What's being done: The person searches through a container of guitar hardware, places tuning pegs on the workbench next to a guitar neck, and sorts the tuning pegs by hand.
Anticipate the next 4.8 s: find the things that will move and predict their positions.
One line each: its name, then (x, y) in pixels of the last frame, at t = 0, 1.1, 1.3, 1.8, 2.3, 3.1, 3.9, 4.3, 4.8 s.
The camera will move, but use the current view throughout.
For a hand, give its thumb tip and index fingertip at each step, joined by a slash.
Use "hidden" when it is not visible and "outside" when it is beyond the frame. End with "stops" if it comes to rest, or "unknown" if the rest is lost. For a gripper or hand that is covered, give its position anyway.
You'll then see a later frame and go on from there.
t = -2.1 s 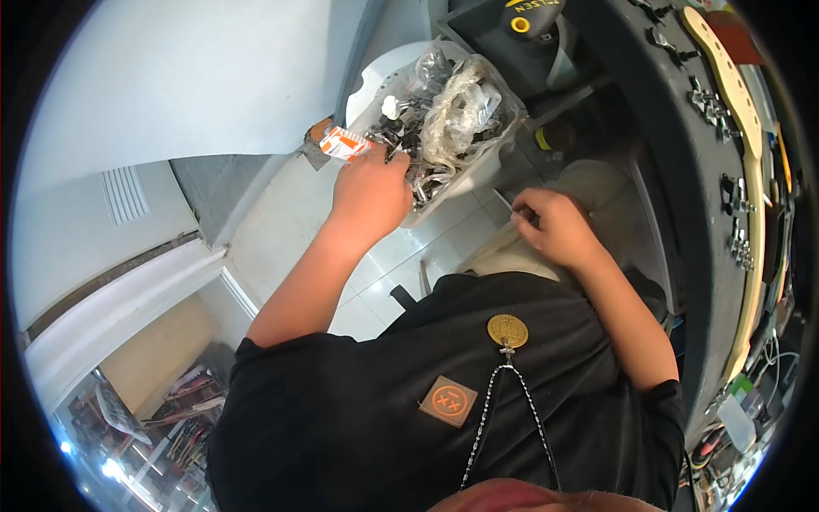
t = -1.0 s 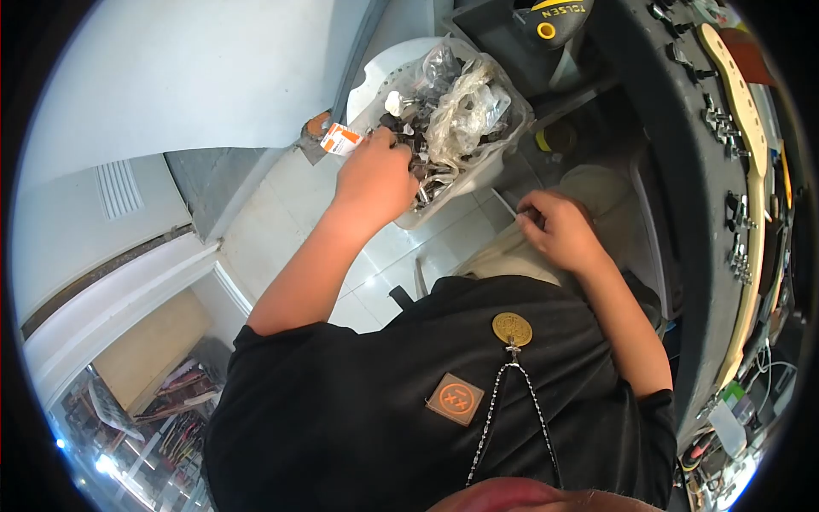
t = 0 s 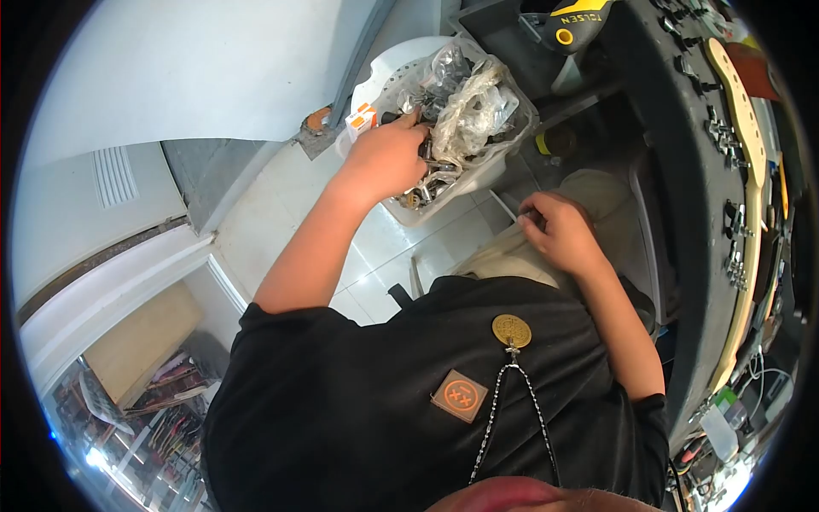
crumpled yellowish plastic bag: (472, 113) (468, 110) (476, 111) (471, 111) (468, 114) (479, 111) (485, 98) (422, 136) (407, 106)
packet with orange and white label: (361, 118) (371, 99) stops
left hand: (418, 156)/(420, 135) (395, 137)/(402, 124) (417, 152)/(431, 138) (404, 149)/(425, 127) (376, 130)/(403, 123) (423, 145)/(467, 122) (470, 144)/(503, 107) (400, 166)/(417, 111) (459, 159)/(484, 138)

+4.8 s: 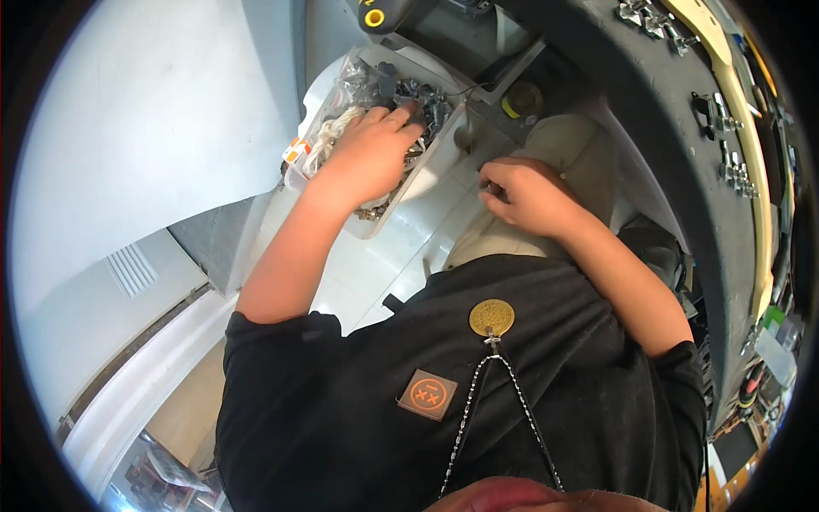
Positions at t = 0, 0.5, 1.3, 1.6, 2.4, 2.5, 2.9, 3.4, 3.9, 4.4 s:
crumpled yellowish plastic bag: (333, 134) (344, 133) (336, 129) (334, 142) (307, 155) (301, 162) (381, 166) stops
left hand: (399, 163)/(416, 133) (362, 195)/(381, 185) (345, 182)/(365, 154) (340, 198)/(358, 172) (348, 180)/(371, 157) (349, 184)/(375, 159) (345, 173)/(364, 149) (340, 155)/(359, 134) (337, 180)/(358, 160) (350, 115)/(358, 92)
right hand: (486, 196)/(490, 184) (487, 197)/(488, 186) (487, 198)/(489, 187) (486, 198)/(476, 171) (474, 198)/(433, 147) (471, 192)/(428, 143) (468, 191)/(427, 141) (469, 190)/(426, 142) (471, 188)/(430, 141) (477, 189)/(435, 146)

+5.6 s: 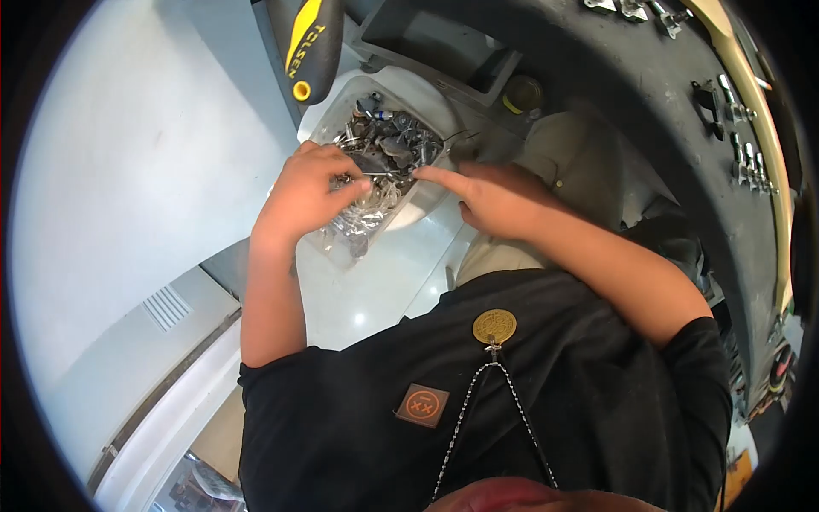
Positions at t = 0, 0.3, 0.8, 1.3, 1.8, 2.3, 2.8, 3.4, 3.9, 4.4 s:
metal guitar bridge plate: (367, 166) hidden hidden hidden hidden hidden hidden (364, 173) (384, 139) hidden
left hand: (358, 198)/(356, 179) (381, 159)/(377, 125) (381, 184)/(380, 167) (384, 158)/(381, 117) (377, 192)/(383, 172) (365, 160)/(354, 146) (368, 184)/(374, 154) (346, 200)/(350, 181) (364, 139)/(363, 120) (370, 192)/(357, 165)

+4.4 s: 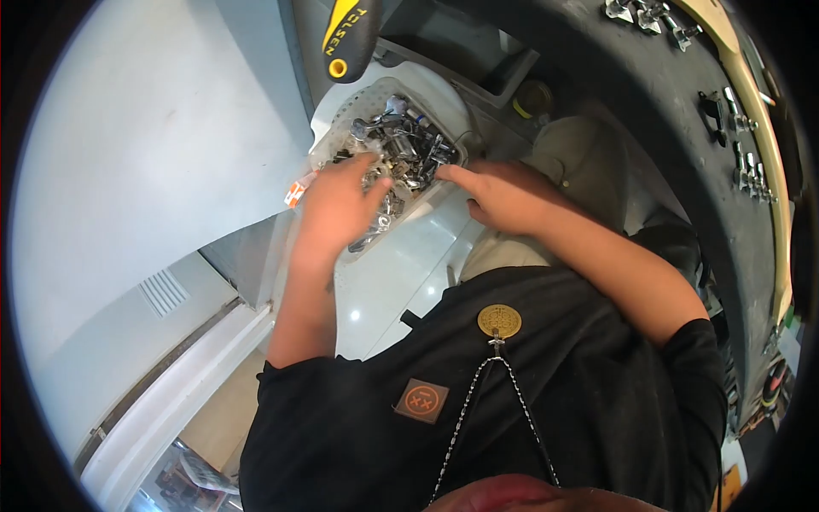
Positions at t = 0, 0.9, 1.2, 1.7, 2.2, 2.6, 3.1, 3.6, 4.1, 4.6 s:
clear plastic hardware container: (386, 163) (376, 167) (381, 167) (382, 165) (386, 166) (383, 167) (385, 168) (375, 172) stops
crumpled yellowish plastic bag: (388, 198) (388, 198) (375, 193) (353, 185) (354, 189) (357, 196) (360, 174) (354, 162) (364, 179) (364, 179)
clear bag of chrome parts: (372, 223) (368, 205) (375, 173) (399, 137) stops
left hand: (384, 181)/(372, 155) (363, 217)/(353, 190) (368, 151)/(351, 134) (341, 212)/(343, 167) (342, 214)/(356, 156) (324, 209)/(354, 165) (333, 187)/(360, 137) (327, 167)/(338, 109) (340, 227)/(343, 223) (350, 211)/(340, 207)

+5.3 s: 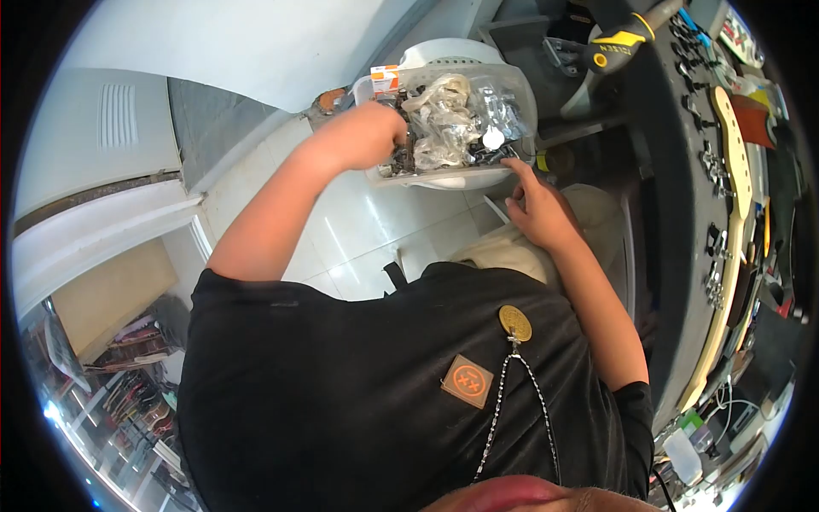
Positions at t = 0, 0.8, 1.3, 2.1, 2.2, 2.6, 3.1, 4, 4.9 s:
left hand: (391, 145)/(391, 142) (393, 103)/(396, 98) (385, 140)/(389, 123) (372, 126)/(385, 104) (395, 163)/(412, 147) (374, 139)/(382, 126) (386, 120)/(389, 107) (387, 133)/(374, 117) (589, 162)/(586, 140)
right hand: (511, 204)/(507, 161) (512, 204)/(508, 162) (512, 204)/(507, 162) (513, 203)/(509, 160) (514, 203)/(510, 160) (513, 204)/(509, 163) (513, 203)/(509, 160) (515, 204)/(511, 162) (605, 268)/(618, 245)

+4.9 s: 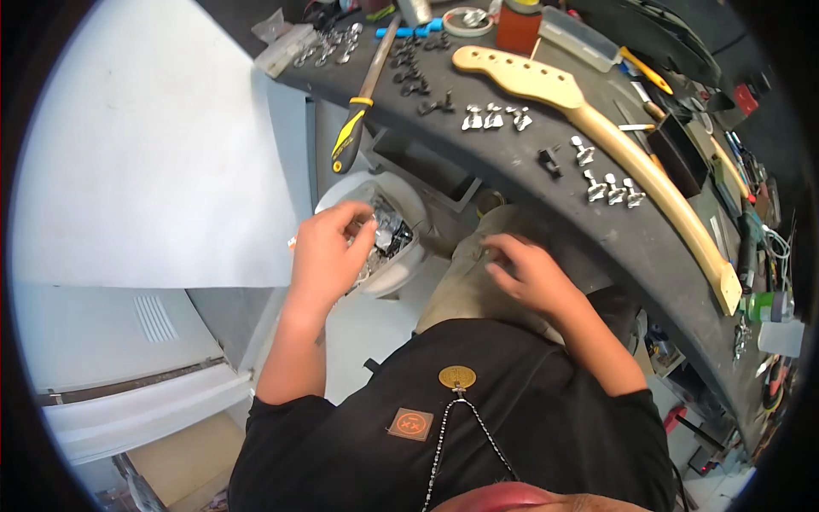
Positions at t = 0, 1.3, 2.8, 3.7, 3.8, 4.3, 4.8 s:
black tuning peg: (363, 220) (406, 31) (409, 26) (477, 24) (522, 36) (673, 238) (680, 266)
left hand: (371, 225)/(367, 214) (410, 28)/(404, 25) (405, 30)/(404, 21) (462, 24)/(455, 27) (500, 46)/(492, 44) (663, 222)/(669, 220) (642, 256)/(658, 244)
right hand: (493, 270)/(487, 245) (665, 276)/(670, 269) (708, 273)/(712, 277) (708, 270)/(711, 273) (707, 270)/(710, 274) (708, 269)/(712, 274) (691, 280)/(698, 279)

